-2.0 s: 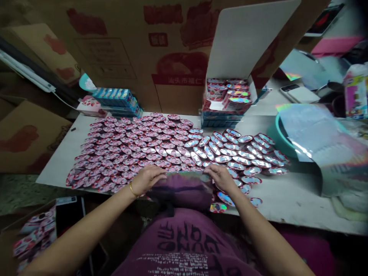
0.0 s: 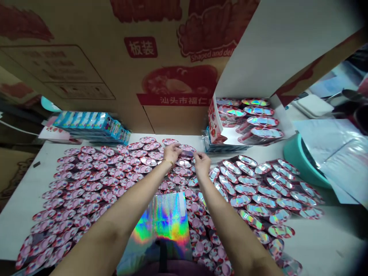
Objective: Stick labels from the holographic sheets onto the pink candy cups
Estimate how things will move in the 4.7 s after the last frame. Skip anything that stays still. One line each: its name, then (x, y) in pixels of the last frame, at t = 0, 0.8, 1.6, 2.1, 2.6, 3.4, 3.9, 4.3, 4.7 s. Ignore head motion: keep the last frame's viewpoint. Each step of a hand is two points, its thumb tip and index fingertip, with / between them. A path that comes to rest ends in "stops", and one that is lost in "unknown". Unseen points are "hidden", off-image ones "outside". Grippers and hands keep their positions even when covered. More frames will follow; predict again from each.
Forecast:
holographic label strip: hidden hidden hidden hidden hidden hidden (173, 195) (179, 207) (180, 181)
left hand: (183, 150)/(181, 145) (177, 144)/(175, 139) (166, 195)/(166, 192) (168, 190)/(171, 189) (166, 194)/(169, 192) (171, 198)/(171, 193) (171, 194)/(170, 196) (171, 192)/(173, 190) (173, 180)/(173, 176)
right hand: (195, 152)/(194, 154) (197, 149)/(195, 148) (178, 203)/(176, 202) (178, 194)/(175, 189) (178, 203)/(176, 202) (176, 197)/(174, 189) (178, 203)/(172, 196) (183, 205)/(183, 208) (189, 180)/(189, 180)

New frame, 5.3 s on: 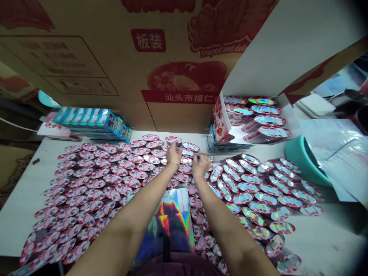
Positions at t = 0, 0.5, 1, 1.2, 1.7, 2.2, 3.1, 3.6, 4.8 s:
holographic label strip: hidden hidden hidden hidden hidden (175, 193) (185, 169) (187, 162) (185, 161)
left hand: (181, 150)/(179, 142) (174, 149)/(173, 144) (163, 193)/(161, 194) (163, 193)/(161, 196) (170, 197)/(170, 194) (169, 194)/(170, 197) (179, 167)/(177, 162) (180, 157)/(179, 151) (163, 191)/(164, 191)
right hand: (196, 153)/(194, 156) (198, 156)/(195, 154) (175, 200)/(171, 193) (175, 196)/(172, 188) (174, 198)/(173, 192) (178, 204)/(172, 198) (194, 171)/(193, 171) (194, 161)/(192, 163) (174, 202)/(174, 205)

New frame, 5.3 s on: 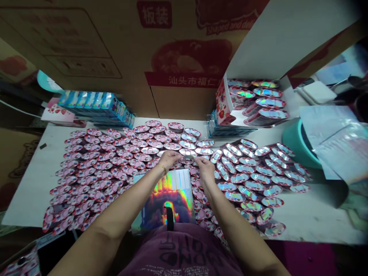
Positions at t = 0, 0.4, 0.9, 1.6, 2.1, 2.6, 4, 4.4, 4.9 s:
holographic label strip: hidden hidden hidden hidden (167, 173) (181, 168) (182, 160) stops
holographic label strip: hidden hidden hidden hidden hidden hidden hidden (162, 172) (169, 164)
left hand: (184, 155)/(182, 158) (180, 143)/(183, 149) (182, 150)/(182, 151) (163, 165)/(162, 163) (158, 174)/(157, 175) (174, 163)/(176, 165) (162, 176)/(161, 171) (158, 173)/(159, 175) (160, 161)/(164, 164)
right hand: (195, 157)/(194, 158) (197, 153)/(196, 154) (196, 152)/(195, 154) (191, 163)/(187, 160) (170, 181)/(166, 178) (190, 164)/(188, 165) (189, 169)/(184, 163) (164, 179)/(161, 174) (174, 164)/(173, 167)

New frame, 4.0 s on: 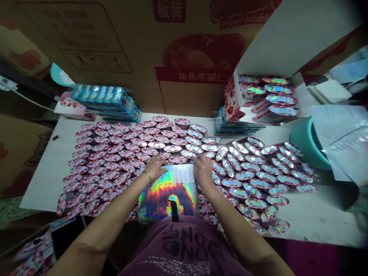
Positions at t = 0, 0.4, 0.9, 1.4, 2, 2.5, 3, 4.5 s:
holographic label strip: hidden (168, 166) (175, 158) (178, 141) stops
holographic label strip: hidden hidden hidden hidden hidden hidden (163, 168) (157, 149)
left hand: (168, 169)/(167, 165) (164, 167)/(165, 168) (167, 154)/(171, 157) (173, 140)/(171, 136) (166, 139)/(165, 134) (156, 167)/(157, 169) (156, 168)/(156, 170) (148, 150)/(148, 145)
right hand: (195, 164)/(190, 158) (171, 173)/(167, 168) (181, 158)/(180, 161) (185, 139)/(185, 141) (187, 141)/(186, 140) (167, 171)/(162, 167) (166, 173)/(161, 167) (172, 147)/(177, 144)

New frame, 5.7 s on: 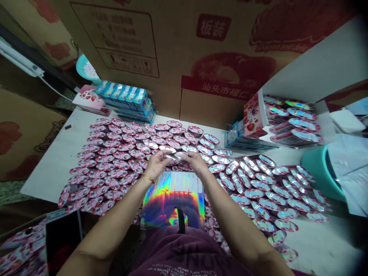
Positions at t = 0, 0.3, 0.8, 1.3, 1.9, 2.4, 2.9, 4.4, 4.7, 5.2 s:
holographic label strip: (174, 156) (184, 155) stops
holographic label strip: hidden hidden hidden hidden hidden (165, 173) (179, 163) (197, 130) stops
left hand: (173, 158)/(172, 152) (180, 153)/(178, 150) (180, 153)/(178, 147) (173, 160)/(175, 154) (161, 171)/(160, 174) (161, 171)/(160, 174) (172, 165)/(174, 161) (192, 125)/(193, 120) (184, 126)/(183, 123) (156, 172)/(156, 174)
right hand: (183, 154)/(182, 157) (190, 154)/(189, 156) (191, 154)/(191, 155) (195, 161)/(190, 155) (172, 180)/(165, 172) (169, 183)/(165, 179) (188, 162)/(187, 163) (204, 130)/(203, 131) (203, 134)/(199, 130) (163, 171)/(159, 168)

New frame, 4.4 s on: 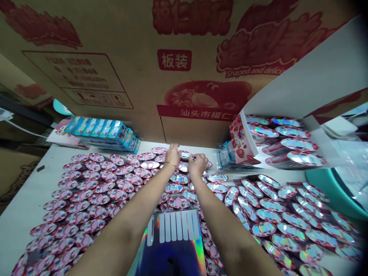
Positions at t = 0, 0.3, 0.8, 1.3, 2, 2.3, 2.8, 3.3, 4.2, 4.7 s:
holographic label strip: hidden hidden hidden (155, 222) (155, 231) (156, 241) (172, 195) (180, 166) stops
left hand: (179, 151)/(180, 146) (169, 155)/(168, 152) (139, 222)/(140, 223) (137, 221)/(137, 223) (137, 221)/(137, 222) (141, 215)/(144, 214) (167, 199)/(165, 191) (173, 160)/(175, 155) (149, 206)/(148, 201) (137, 225)/(136, 222)
right hand: (193, 155)/(192, 157) (192, 160)/(187, 156) (146, 220)/(143, 215) (160, 227)/(151, 218) (157, 235)/(153, 230) (165, 231)/(165, 236) (180, 199)/(180, 199) (188, 169)/(186, 171) (181, 186)/(175, 180) (143, 230)/(136, 224)

